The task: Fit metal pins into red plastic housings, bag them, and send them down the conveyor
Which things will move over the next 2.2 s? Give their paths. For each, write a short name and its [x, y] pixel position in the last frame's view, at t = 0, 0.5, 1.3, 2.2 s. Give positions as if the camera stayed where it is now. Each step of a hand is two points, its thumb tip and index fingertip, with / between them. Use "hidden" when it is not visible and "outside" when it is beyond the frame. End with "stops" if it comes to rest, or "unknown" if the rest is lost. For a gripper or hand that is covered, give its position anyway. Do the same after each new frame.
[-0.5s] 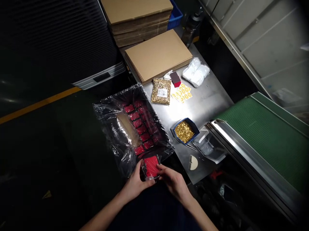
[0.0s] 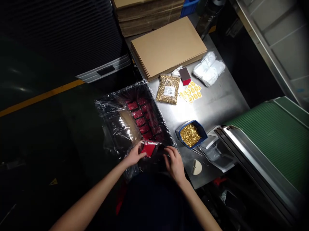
red housing in clear bag: [149, 148] [140, 142] [140, 140] [174, 174]
pinch of brass pins: hidden hidden [191, 134] [226, 162]
left hand: [148, 151]/[146, 141] [142, 139]/[141, 137] [140, 138]/[138, 136] [213, 174]/[210, 167]
right hand: [166, 155]/[164, 149] [167, 150]/[165, 147] [188, 136]/[189, 135] [233, 165]/[220, 157]

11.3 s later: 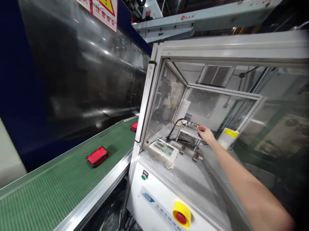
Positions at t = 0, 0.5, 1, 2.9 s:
right hand: [196, 128]/[197, 127] [203, 124]/[203, 125] outside unknown

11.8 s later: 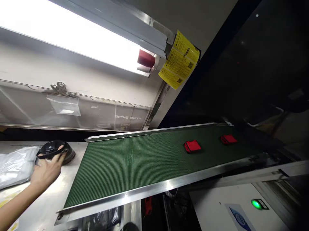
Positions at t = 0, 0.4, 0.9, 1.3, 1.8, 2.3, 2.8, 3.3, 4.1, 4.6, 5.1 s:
red and black plastic housing: [193, 146] [193, 146] [191, 148] [152, 209] outside outside outside outside outside outside outside

